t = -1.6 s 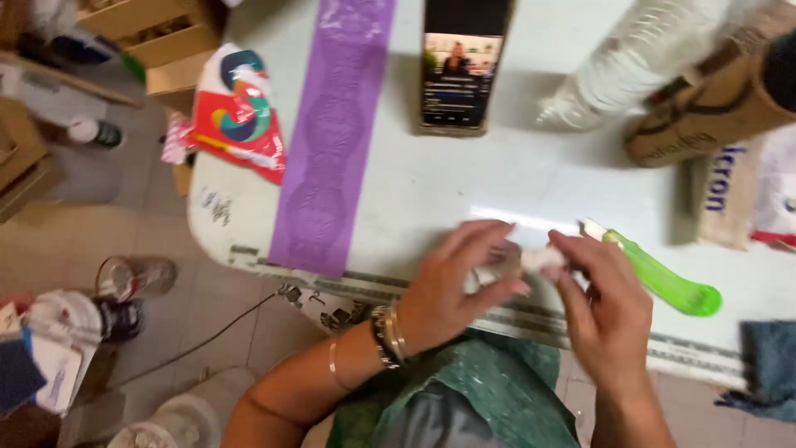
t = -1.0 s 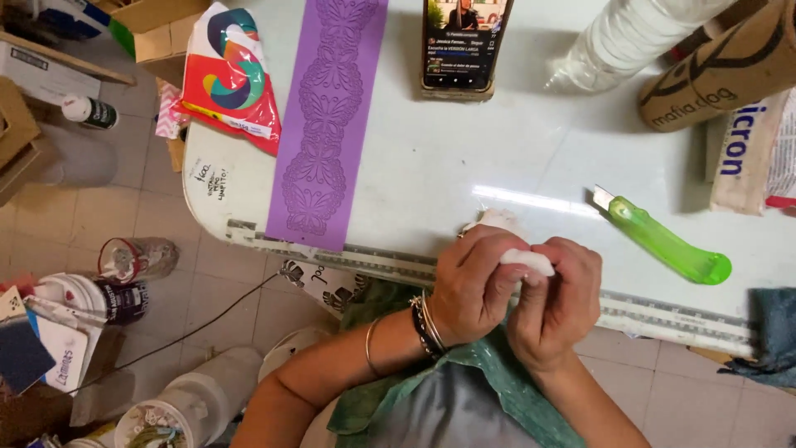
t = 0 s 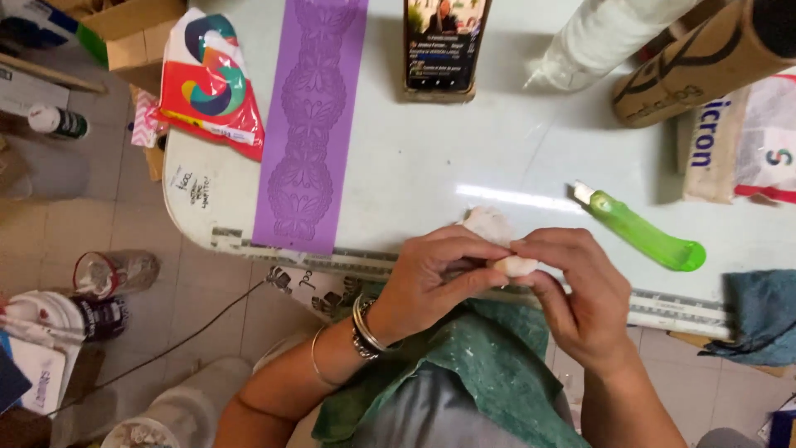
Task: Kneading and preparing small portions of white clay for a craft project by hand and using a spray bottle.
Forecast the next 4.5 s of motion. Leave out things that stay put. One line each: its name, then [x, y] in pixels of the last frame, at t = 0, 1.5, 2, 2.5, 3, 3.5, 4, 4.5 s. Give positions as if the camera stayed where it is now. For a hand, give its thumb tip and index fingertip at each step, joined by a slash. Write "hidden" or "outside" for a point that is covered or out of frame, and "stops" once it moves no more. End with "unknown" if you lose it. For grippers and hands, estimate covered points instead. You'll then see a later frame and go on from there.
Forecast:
small smooth white clay piece: [515, 265] [515, 272] [520, 264] [533, 278] [518, 277] [504, 279] [511, 241] [483, 221]
left hand: [504, 278]/[507, 251] [504, 285]/[512, 255] [507, 273]/[506, 256] [480, 253]/[507, 262] [513, 284]/[493, 294] [484, 256]/[494, 290] [495, 237]/[512, 253] [485, 190]/[513, 208]
right hand: [519, 269]/[519, 240] [526, 264]/[528, 254] [533, 254]/[539, 258] [534, 291]/[530, 306] [516, 291]/[513, 284] [528, 289]/[504, 279] [523, 256]/[518, 232] [495, 239]/[492, 201]

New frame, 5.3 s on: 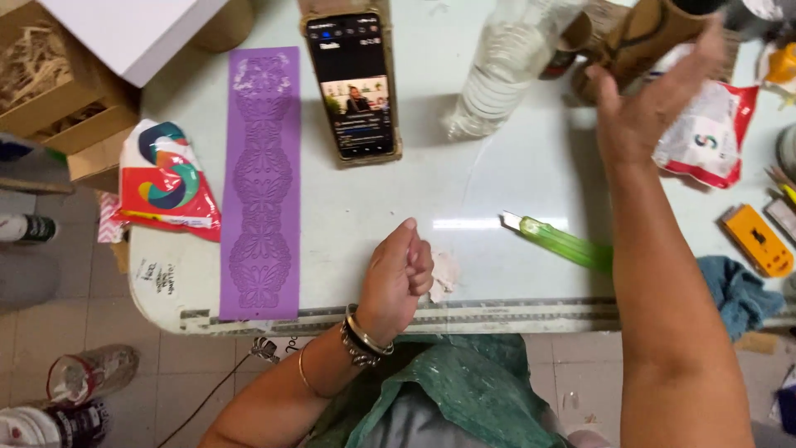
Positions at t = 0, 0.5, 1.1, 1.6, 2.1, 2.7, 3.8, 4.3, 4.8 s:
small smooth white clay piece: [440, 222] [452, 201] [477, 225] [531, 256] [530, 258] [527, 257] [509, 251] [508, 261] [506, 269]
clear spray bottle with blue nozzle: [504, 68] [582, 194] [675, 346] [618, 376] [625, 379] [613, 357] [654, 339] [614, 224] [585, 142]
printed brown cardboard tube: [641, 44] [612, 66] stops
left hand: [411, 222]/[407, 262] [431, 180]/[467, 170] [458, 217]/[489, 199] [513, 237]/[552, 230] [511, 238]/[552, 231] [511, 233]/[551, 227] [516, 237]/[545, 242] [493, 218]/[509, 253] [515, 216]/[516, 244]

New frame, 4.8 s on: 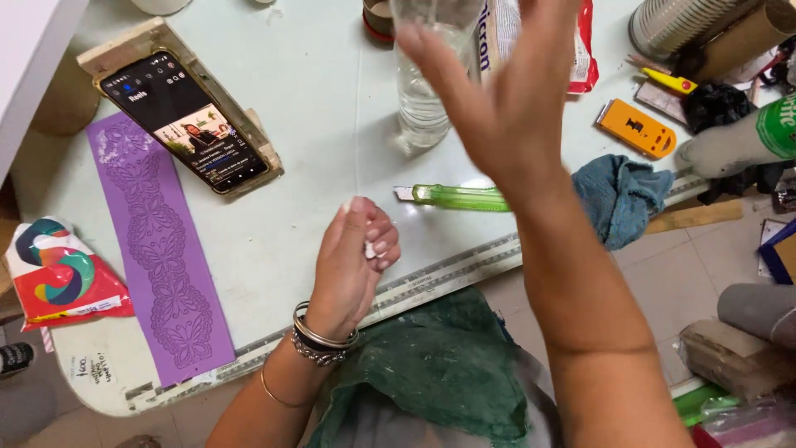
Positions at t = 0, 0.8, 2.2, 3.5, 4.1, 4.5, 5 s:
small smooth white clay piece: [371, 250] hidden [409, 216] hidden [329, 92] stops
rough white clay lump: [324, 267] [324, 267] [324, 267] [361, 264] [343, 269] [351, 263] [335, 271]
left hand: [359, 197]/[374, 223] [424, 252]/[437, 231] [327, 234]/[374, 209] [344, 273]/[340, 256] [324, 272]/[329, 268] [334, 282]/[337, 271] [299, 283]/[325, 268]

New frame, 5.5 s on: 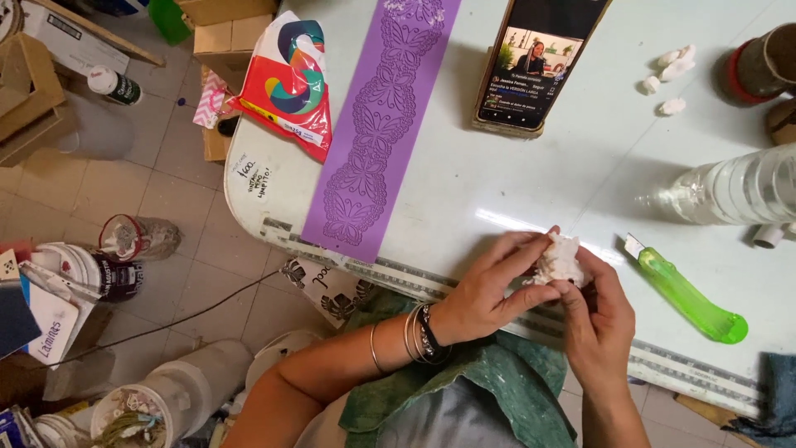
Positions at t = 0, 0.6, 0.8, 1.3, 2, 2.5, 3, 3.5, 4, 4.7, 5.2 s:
rough white clay lump: [557, 261] [530, 250] [531, 250] [535, 257] [540, 261] [541, 257] [550, 270] [545, 275] [559, 278] [534, 273] [559, 265]
left hand: [548, 294]/[553, 232] [523, 260]/[519, 262] [518, 254]/[520, 260] [531, 260]/[540, 224] [542, 275]/[539, 236] [546, 260]/[553, 245] [544, 268]/[548, 263] [543, 266]/[551, 265] [543, 265]/[552, 263] [541, 269]/[541, 251] [548, 278]/[552, 249]
right hand: [562, 281]/[574, 250] [540, 269]/[532, 264] [541, 272]/[529, 273] [561, 260]/[548, 264] [545, 284]/[548, 262] [567, 261]/[549, 264] [552, 290]/[572, 243] [557, 268]/[557, 261] [607, 260]/[585, 259] [544, 291]/[557, 247] [576, 267]/[574, 257]

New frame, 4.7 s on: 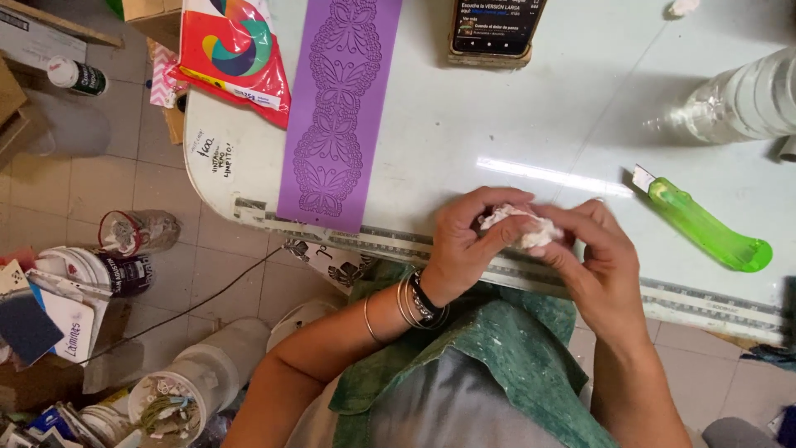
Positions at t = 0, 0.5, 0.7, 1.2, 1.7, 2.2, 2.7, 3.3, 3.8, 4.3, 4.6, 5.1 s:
rough white clay lump: [522, 227] [550, 213] [559, 218] [532, 244] [536, 236] [594, 214] [522, 248] hidden hidden hidden hidden hidden
left hand: [529, 221]/[529, 201] [539, 230]/[541, 196] [544, 231]/[546, 208] [523, 208]/[526, 201] [531, 219]/[529, 210] [502, 220]/[502, 180] [435, 215]/[429, 179] [384, 185]/[400, 168] [374, 189]/[394, 172] [375, 184]/[393, 171] [359, 177]/[376, 162] [352, 172]/[364, 158]
right hand: [536, 244]/[548, 193] [570, 213]/[568, 202] [577, 212]/[569, 205] [538, 259]/[544, 231] [535, 255]/[555, 216] [585, 215]/[591, 205] [534, 279]/[522, 225] [451, 168]/[477, 111] [427, 168]/[411, 112] [477, 240]/[460, 197] [391, 149]/[379, 91] [456, 230]/[455, 174]

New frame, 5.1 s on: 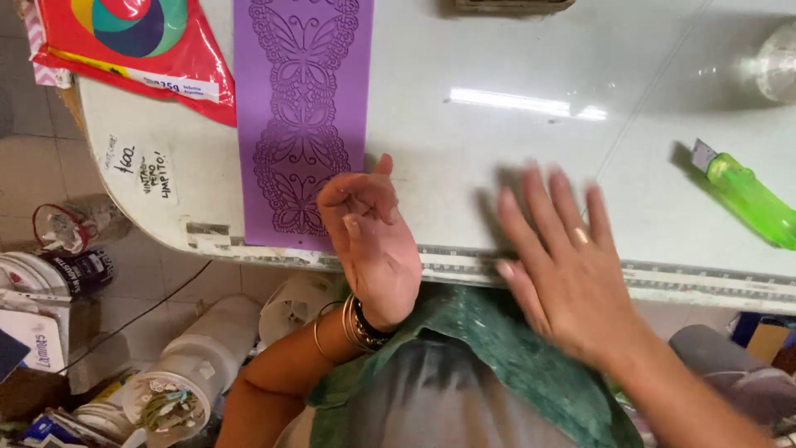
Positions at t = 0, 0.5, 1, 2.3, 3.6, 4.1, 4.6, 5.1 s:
rough white clay lump: hidden hidden [689, 310] hidden [615, 273] [637, 274] [615, 259] [612, 253]
left hand: [357, 219]/[369, 192] [367, 247]/[383, 223] [405, 265]/[416, 224] [424, 241]/[438, 205] [609, 311]/[590, 290] [591, 302]/[597, 300] [580, 278]/[592, 246] [594, 296]/[580, 283]
right hand: [492, 262]/[486, 189] [435, 145]/[439, 54] [657, 320]/[664, 291] [542, 244]/[514, 233] [655, 262]/[593, 261] [707, 265]/[638, 245] [655, 292]/[698, 214] [631, 256]/[593, 241]

